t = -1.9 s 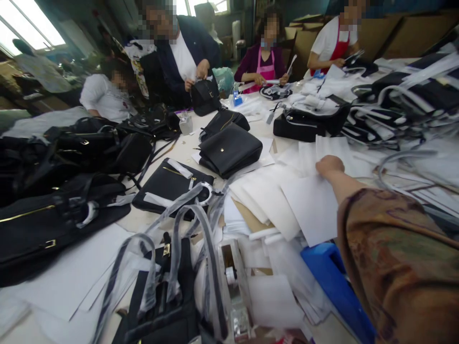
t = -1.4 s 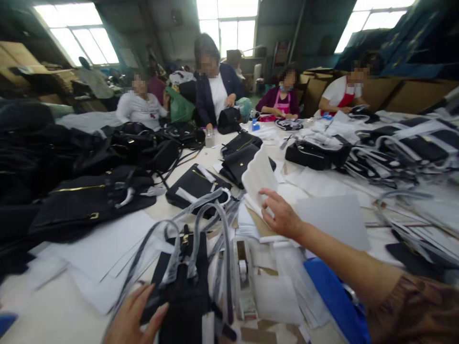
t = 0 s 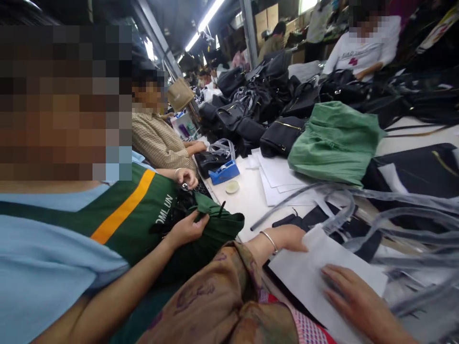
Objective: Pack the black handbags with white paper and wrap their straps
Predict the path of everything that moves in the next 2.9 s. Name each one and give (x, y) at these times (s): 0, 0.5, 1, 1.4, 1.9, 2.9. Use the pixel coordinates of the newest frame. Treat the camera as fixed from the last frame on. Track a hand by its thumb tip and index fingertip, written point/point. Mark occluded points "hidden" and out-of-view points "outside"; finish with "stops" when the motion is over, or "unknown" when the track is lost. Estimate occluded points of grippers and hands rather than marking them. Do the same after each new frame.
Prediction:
white foam wrapping sheet: (326, 272) (336, 273) (337, 271) (342, 258) (337, 258) (344, 269)
left hand: (312, 251)/(310, 247) (298, 245)/(294, 239) (294, 248)/(292, 242) (283, 253)/(277, 244) (299, 257)/(300, 250) (317, 262)/(322, 256)
right hand: (331, 293)/(323, 275) (306, 316)/(302, 263) (302, 308)/(299, 263) (304, 284)/(306, 253) (299, 284)/(297, 263) (324, 292)/(325, 281)

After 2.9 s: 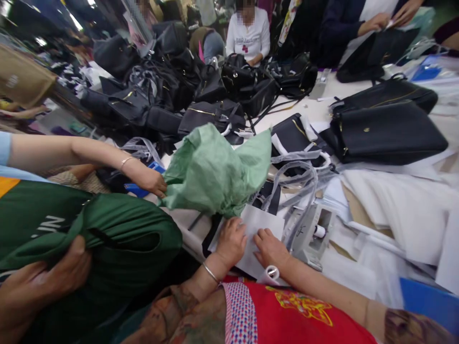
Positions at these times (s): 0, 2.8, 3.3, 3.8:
white foam wrapping sheet: (257, 237) (225, 261) stops
green woven sack: (215, 172) (198, 195) (195, 199) (192, 201)
left hand: (246, 236)/(248, 229) (144, 251)/(147, 236) (114, 265)/(133, 255) unknown
right hand: (257, 253)/(256, 244) (216, 219)/(211, 219) (214, 224)/(211, 224) (213, 228)/(210, 229)

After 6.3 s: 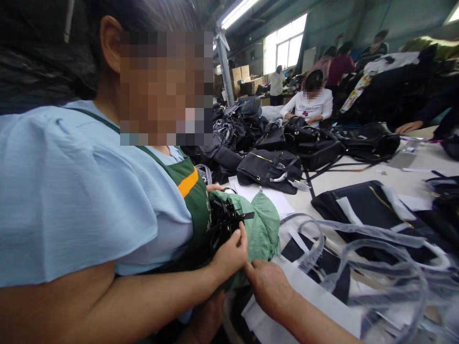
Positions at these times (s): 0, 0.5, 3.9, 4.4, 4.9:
green woven sack: (257, 227) (259, 229) (267, 229) stops
left hand: (220, 237)/(231, 233) (224, 288)/(233, 297) unknown
right hand: (257, 278)/(243, 269) (249, 272)/(241, 255) (267, 281)/(261, 279) (267, 279)/(263, 277) (259, 269)/(256, 268)

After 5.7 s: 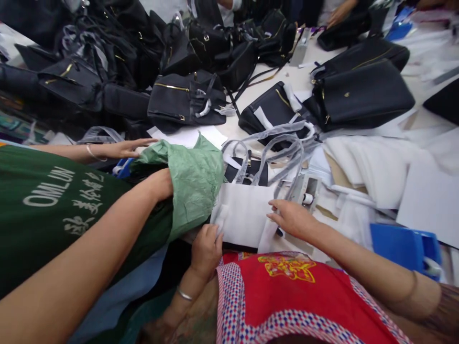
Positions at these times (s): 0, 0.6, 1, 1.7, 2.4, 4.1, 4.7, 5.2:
plastic-wrapped black handbag strap: (293, 158) (293, 158) (293, 158) (293, 158) (292, 140) hidden (272, 248) (285, 239)
left hand: (219, 232)/(221, 227) (218, 234)/(226, 222) (211, 228)/(212, 219) (234, 223)/(239, 215) (259, 207)/(260, 193) (251, 185)/(252, 188) (248, 187)/(250, 191) (248, 188)/(253, 183)
right hand: (269, 213)/(268, 204) (275, 235)/(270, 232) (271, 235)/(270, 239) (272, 230)/(275, 235) (260, 165)/(258, 167) unknown

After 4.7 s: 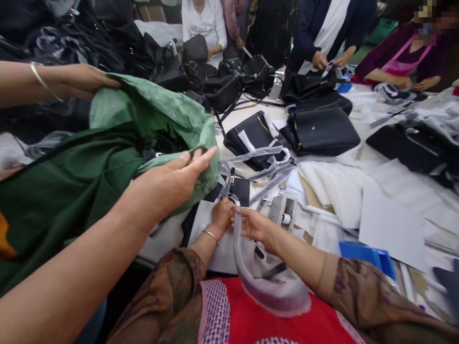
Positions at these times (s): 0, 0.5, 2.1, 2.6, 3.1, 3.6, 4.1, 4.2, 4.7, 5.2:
plastic-wrapped black handbag strap: (255, 282) (267, 279) hidden hidden (297, 264) (251, 248) (277, 299) (285, 314) (220, 296) (225, 276)
left hand: (232, 208)/(234, 212) (231, 209)/(237, 203) (232, 213)/(234, 205) (235, 204)/(237, 203) (236, 201)/(233, 201) (236, 201)/(232, 200) (233, 207)/(230, 205) (233, 209)/(230, 205) (233, 210)/(230, 204) (233, 207)/(231, 200)
right hand: (237, 211)/(234, 216) (238, 225)/(240, 224) unknown

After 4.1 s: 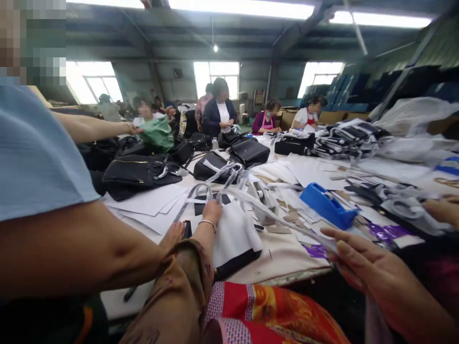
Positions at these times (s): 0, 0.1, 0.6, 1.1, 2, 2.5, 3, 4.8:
plastic-wrapped black handbag strap: (282, 229) (292, 232) (248, 287) (242, 256) (307, 253) (271, 239) (214, 234) (228, 252)
left hand: (221, 203)/(218, 205) (222, 203)/(218, 205) (223, 204)/(218, 203) (222, 205)/(217, 203) (222, 204)/(221, 204) (268, 248)/(272, 253) (221, 236)/(223, 239) unknown

